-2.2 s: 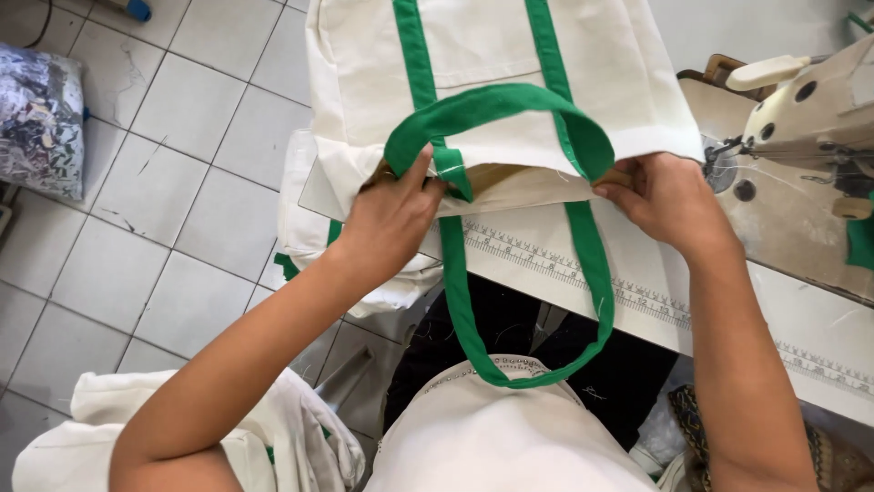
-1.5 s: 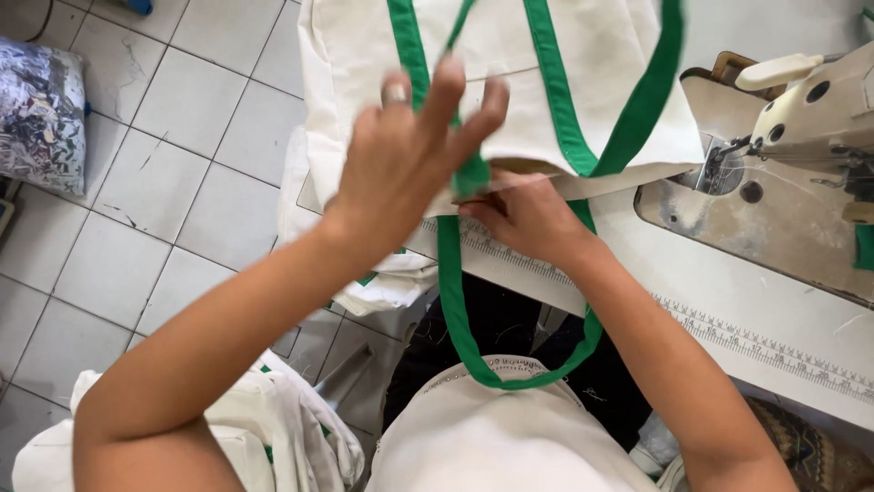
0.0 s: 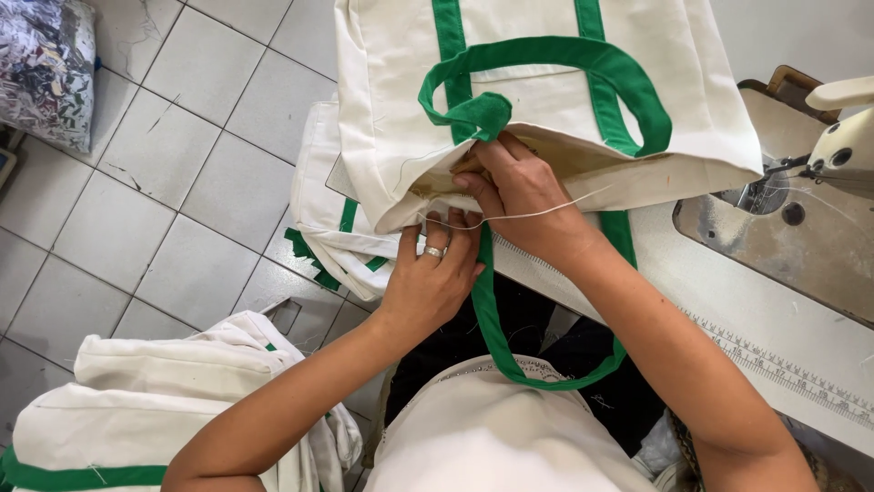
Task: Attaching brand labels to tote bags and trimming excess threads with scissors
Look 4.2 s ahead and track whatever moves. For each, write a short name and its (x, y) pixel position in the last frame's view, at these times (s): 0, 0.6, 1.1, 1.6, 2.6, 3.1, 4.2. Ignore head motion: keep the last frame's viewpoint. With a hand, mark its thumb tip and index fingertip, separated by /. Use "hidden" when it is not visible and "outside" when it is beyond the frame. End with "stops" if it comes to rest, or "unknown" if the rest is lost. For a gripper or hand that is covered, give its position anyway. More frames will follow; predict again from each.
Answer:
white tote bag with green handles: (533, 89) (520, 92) (527, 92) (524, 94) (509, 89) stops
small brown label: (467, 165) hidden hidden (444, 193) (437, 199) (435, 199) hidden
left hand: (480, 258)/(470, 218) (466, 258)/(472, 218) (463, 259)/(466, 216) (477, 276)/(468, 219) (460, 261)/(444, 209) (460, 262)/(442, 210) (470, 259)/(450, 233)
right hand: (452, 177)/(468, 161) (490, 187)/(487, 198) (492, 177)/(504, 188) (458, 185)/(463, 181) (476, 171)/(478, 166) (460, 185)/(479, 179) (416, 193)/(448, 198)

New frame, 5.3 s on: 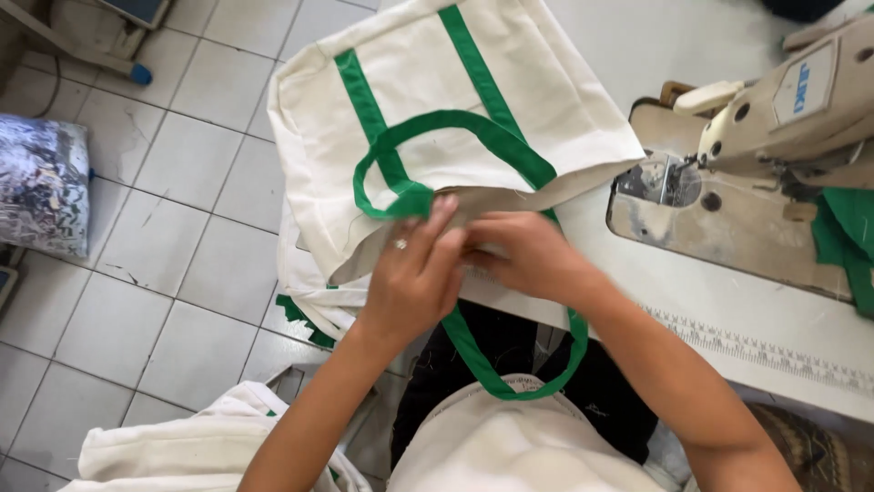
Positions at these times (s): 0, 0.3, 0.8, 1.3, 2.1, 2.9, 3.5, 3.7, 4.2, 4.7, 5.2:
white tote bag with green handles: (444, 137) (444, 131) (433, 158) (424, 152) (428, 147) (422, 151) (425, 158) (420, 158) (418, 160) (415, 163) (408, 159)
small brown label: hidden hidden (550, 184) (533, 189) (534, 178) (536, 180) (534, 183) (533, 188) (533, 198) (370, 192) (378, 197)
small orange marking tool: hidden hidden hidden hidden (583, 176) (552, 184) (591, 155) (599, 182) (574, 189) hidden hidden
left hand: (464, 254)/(466, 230) (512, 165)/(517, 166) (517, 209)/(520, 201) (516, 226)/(524, 197) (542, 237)/(533, 188) (544, 227)/(535, 188) (537, 226)/(535, 192) (535, 231)/(534, 193) (402, 245)/(384, 201) (426, 260)/(397, 208) (389, 248)/(373, 213)
right hand: (467, 256)/(463, 252) (574, 193)/(573, 190) (552, 192)/(552, 184) (542, 185)/(538, 177) (594, 189)/(579, 160) (553, 175)/(551, 169) (593, 142)/(594, 130) (598, 160)/(578, 156) (540, 207)/(547, 191) (375, 187)/(378, 180) (383, 195)/(386, 188)

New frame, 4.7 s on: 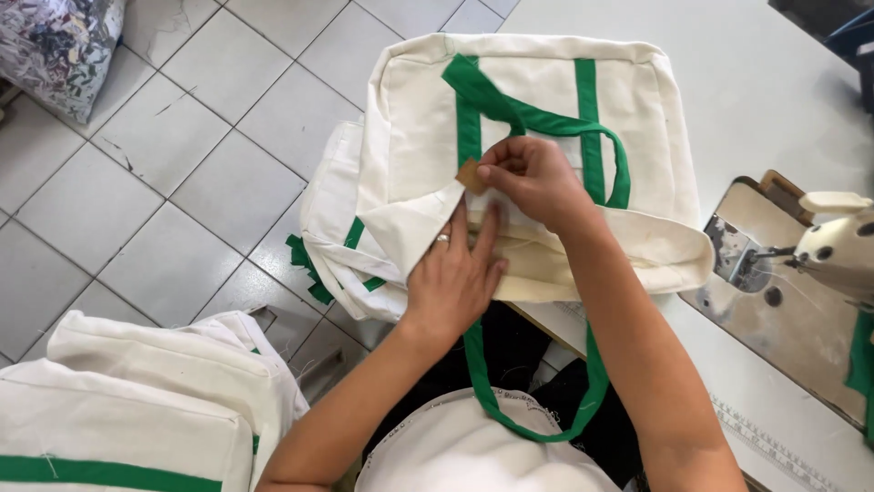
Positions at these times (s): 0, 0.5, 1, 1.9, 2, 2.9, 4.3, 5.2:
small orange marking tool: hidden hidden hidden hidden hidden (471, 154) (467, 159) (493, 134)
left hand: (499, 263)/(496, 202) (471, 238)/(467, 198) (474, 243)/(467, 196) (476, 243)/(467, 194) (475, 244)/(466, 193) (482, 249)/(461, 190) (477, 252)/(460, 195) (474, 251)/(460, 197)
right hand: (480, 173)/(482, 167) (481, 184)/(483, 177) (497, 156)/(485, 150) (495, 220)/(476, 197) (494, 221)/(474, 199) (461, 172)/(443, 147) (471, 156)/(465, 151) (496, 139)/(489, 126)

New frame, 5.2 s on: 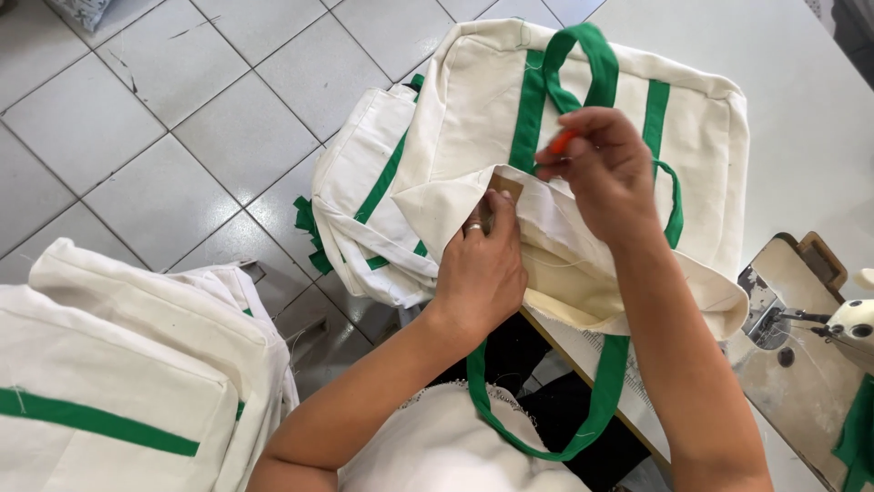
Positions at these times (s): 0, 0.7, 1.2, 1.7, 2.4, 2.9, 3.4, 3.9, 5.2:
white tote bag with green handles: (580, 178) (575, 176) (410, 236) (206, 310) stops
white tote bag with green handles: (371, 191) (371, 191) (371, 191) (371, 191) (380, 260) outside (506, 51) (583, 148) (693, 271)
small brown label: (505, 189) (557, 236) (661, 312) (750, 377) (677, 385) (681, 386) (782, 442) (702, 396) (753, 426)
small orange marking tool: (560, 142) hidden hidden (777, 406) (704, 423) (707, 422) hidden hidden hidden
left hand: (506, 258)/(505, 199) (405, 280)/(431, 162) unknown
right hand: (563, 148)/(556, 132) (550, 241)/(559, 230) (740, 340)/(742, 336) (752, 373)/(767, 386) (680, 392)/(682, 403) (682, 390)/(687, 404) (798, 460)/(749, 432) (710, 402)/(696, 402) (768, 436)/(718, 421)

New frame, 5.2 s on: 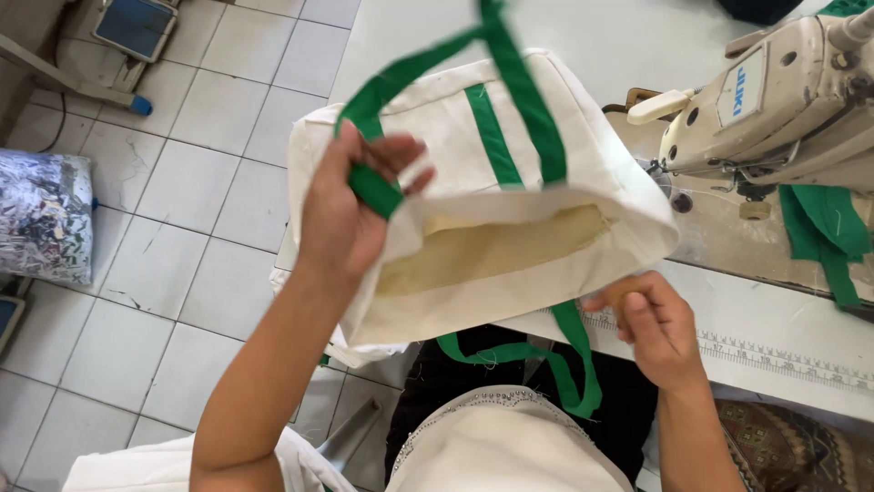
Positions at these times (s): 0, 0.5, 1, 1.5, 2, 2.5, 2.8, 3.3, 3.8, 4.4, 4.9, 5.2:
white tote bag with green handles: (471, 205) (469, 177) (468, 183) (481, 173) (487, 170) (487, 178) (478, 177) (466, 172) stops
small brown label: (621, 290) (542, 225) (561, 247) (577, 251) (569, 258) (582, 251) (586, 250) (582, 249) (578, 252) (574, 233) (590, 223) (598, 230)
left hand: (346, 122)/(375, 144) (477, 206)/(458, 158) (571, 315)/(574, 270) (574, 311)/(585, 265) (574, 320)/(576, 272) (564, 298)/(581, 262) (570, 293)/(581, 260) (570, 298)/(582, 265) (559, 301)/(569, 275) (381, 281)/(407, 261) (445, 299)/(445, 280) (409, 294)/(427, 250)
right hand: (631, 292)/(600, 302) (546, 215)/(551, 234) (560, 243)/(561, 248) (588, 248)/(580, 251) (569, 258)/(577, 259) (570, 261)/(573, 255) (619, 257)/(605, 242) (588, 246)/(592, 243) (619, 242)/(613, 239) (557, 253)/(562, 218) (583, 236)/(596, 211) (611, 241)/(603, 219)

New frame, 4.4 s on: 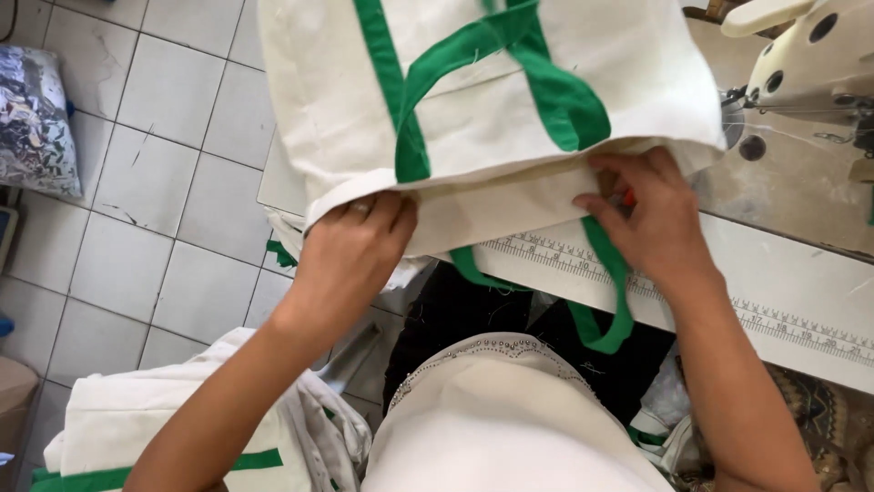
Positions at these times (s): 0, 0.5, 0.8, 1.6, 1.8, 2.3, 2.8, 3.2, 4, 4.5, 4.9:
white tote bag with green handles: (485, 96) (481, 99) (478, 94) (447, 81) (445, 70) (453, 63) (463, 60) (462, 60) (462, 70) stops
small brown label: (605, 180) (627, 169) (634, 177) (405, 198) hidden hidden hidden hidden hidden hidden hidden
left hand: (370, 228)/(401, 206) (443, 253)/(445, 230) (402, 244)/(424, 196) (413, 241)/(415, 210) (404, 241)/(411, 210) (405, 250)/(411, 212) (420, 250)/(424, 208) stops
right hand: (581, 203)/(593, 160) (615, 184)/(637, 153) (648, 192)/(642, 164) (416, 191)/(415, 178) (414, 184)/(425, 184) (464, 200)/(481, 220) (460, 190)/(487, 218) (464, 191)/(489, 219) (459, 191)/(481, 219) stops

